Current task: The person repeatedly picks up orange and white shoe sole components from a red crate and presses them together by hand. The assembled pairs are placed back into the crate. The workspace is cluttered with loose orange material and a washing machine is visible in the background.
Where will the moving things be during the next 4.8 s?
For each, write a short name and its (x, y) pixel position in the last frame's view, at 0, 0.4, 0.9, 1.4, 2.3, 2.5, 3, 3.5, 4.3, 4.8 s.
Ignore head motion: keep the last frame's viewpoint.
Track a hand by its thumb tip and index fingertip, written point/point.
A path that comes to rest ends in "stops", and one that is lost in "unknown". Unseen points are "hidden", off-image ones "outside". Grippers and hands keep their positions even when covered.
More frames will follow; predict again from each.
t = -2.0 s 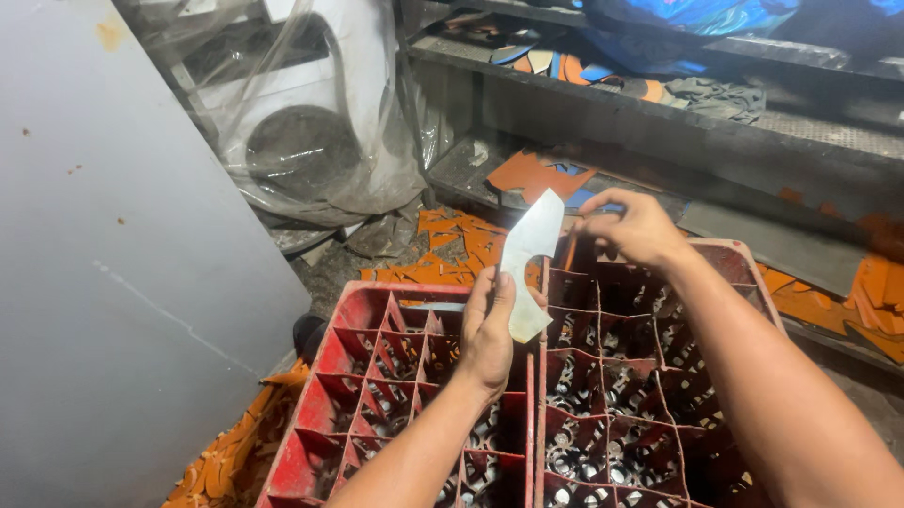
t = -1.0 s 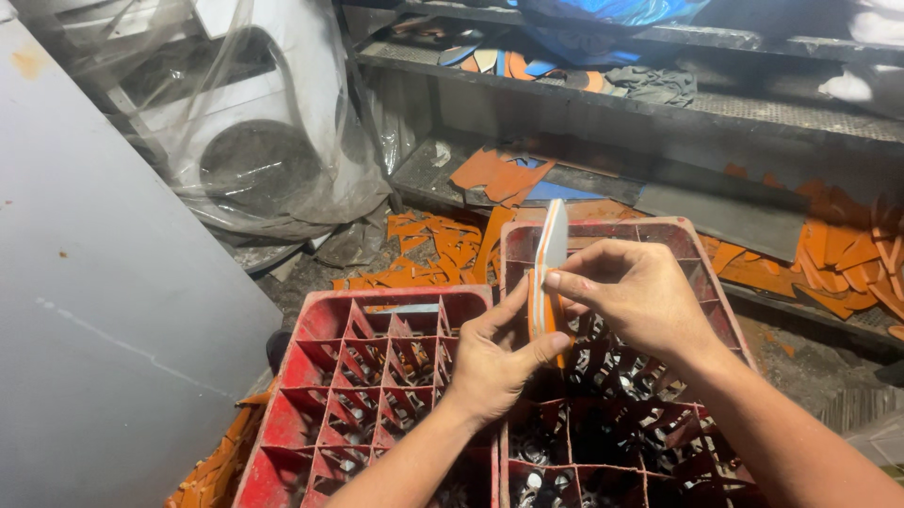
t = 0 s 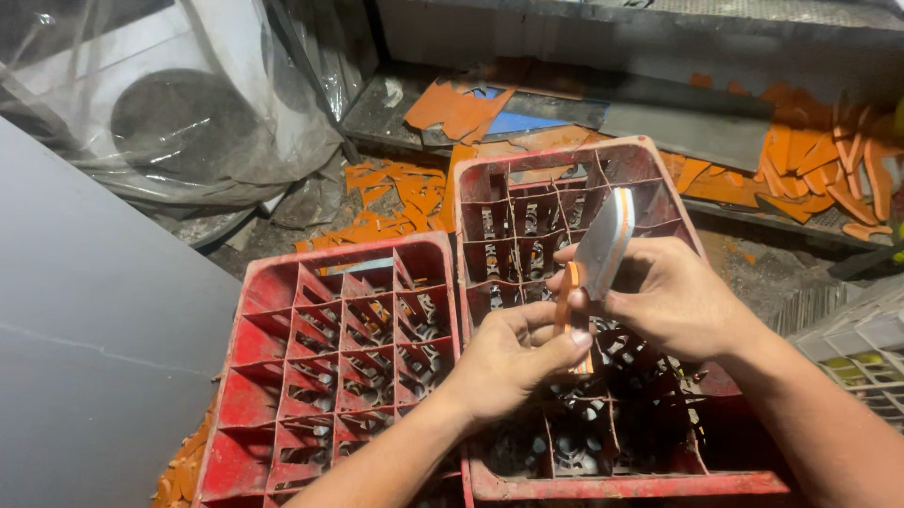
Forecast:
white and grey layered sole piece: (599, 268) (599, 270) (639, 242) (608, 270) (593, 269) (595, 266) (597, 266) (602, 278) (634, 296) (642, 271)
small curved orange sole piece: (569, 310) (570, 317) (537, 295) (563, 307) (575, 311) (574, 311) (574, 312) (577, 321) (604, 356) (596, 347)
left hand: (580, 342)/(589, 320) (582, 346)/(591, 324) (552, 309)/(563, 288) (572, 320)/(579, 302) (583, 326)/(591, 319) (585, 327)/(590, 319) (586, 331)/(591, 321) (581, 334)/(588, 330) (583, 347)/(613, 368) (583, 352)/(608, 329)
right hand: (593, 302)/(568, 263) (590, 307)/(568, 271) (611, 262)/(599, 226) (597, 288)/(577, 254) (582, 296)/(566, 260) (583, 295)/(567, 260) (583, 293)/(569, 264) (593, 310)/(574, 266) (635, 315)/(607, 297) (625, 322)/(581, 265)

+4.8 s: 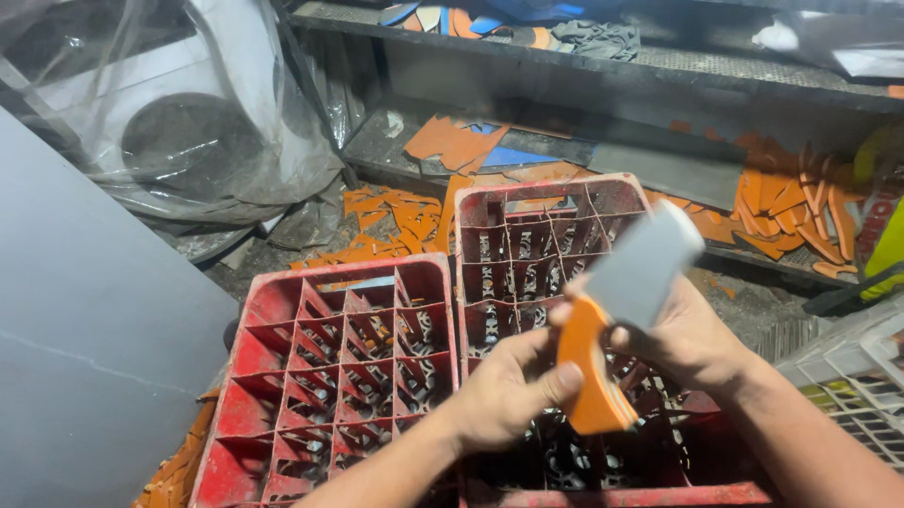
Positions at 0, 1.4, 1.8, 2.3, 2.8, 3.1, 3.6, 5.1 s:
white and grey layered sole piece: (629, 296) (606, 313) (612, 338) (630, 378) (619, 355) (631, 369) (615, 371) (629, 335)
small orange sole piece: hidden (610, 373) (618, 374) (638, 416) hidden hidden hidden hidden
small curved orange sole piece: (586, 367) (583, 365) (593, 371) (607, 413) (607, 417) (595, 446) (590, 438) (592, 369)
left hand: (575, 371)/(598, 351) (591, 420)/(602, 386) (606, 422)/(608, 396) (621, 467)/(612, 448) (599, 450)/(609, 450) (589, 348)/(632, 403) (559, 328)/(615, 364) (609, 399)/(627, 391)
right hand: (613, 342)/(573, 290) (619, 337)/(584, 279) (664, 345)/(593, 316) (687, 351)/(619, 375) (718, 373)/(618, 365) (676, 468)/(623, 388) (591, 359)/(608, 364) (599, 369)/(574, 345)

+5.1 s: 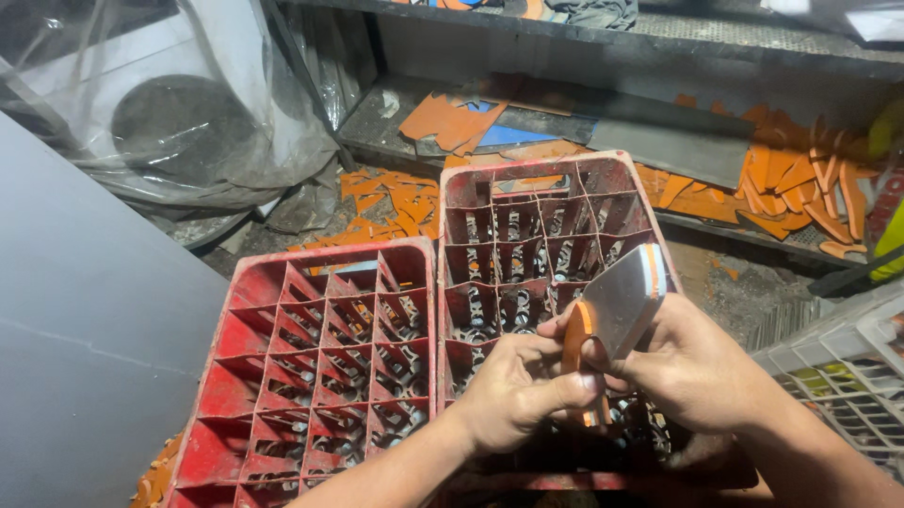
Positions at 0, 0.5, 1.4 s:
white and grey layered sole piece: (616, 317) (752, 426) (649, 381)
small curved orange sole piece: (578, 353) (636, 454) hidden
left hand: (593, 383)/(613, 375) (595, 363)/(628, 397) (524, 485)/(519, 481)
right hand: (584, 353)/(561, 328) (818, 396)/(682, 431) (659, 321)/(627, 355)

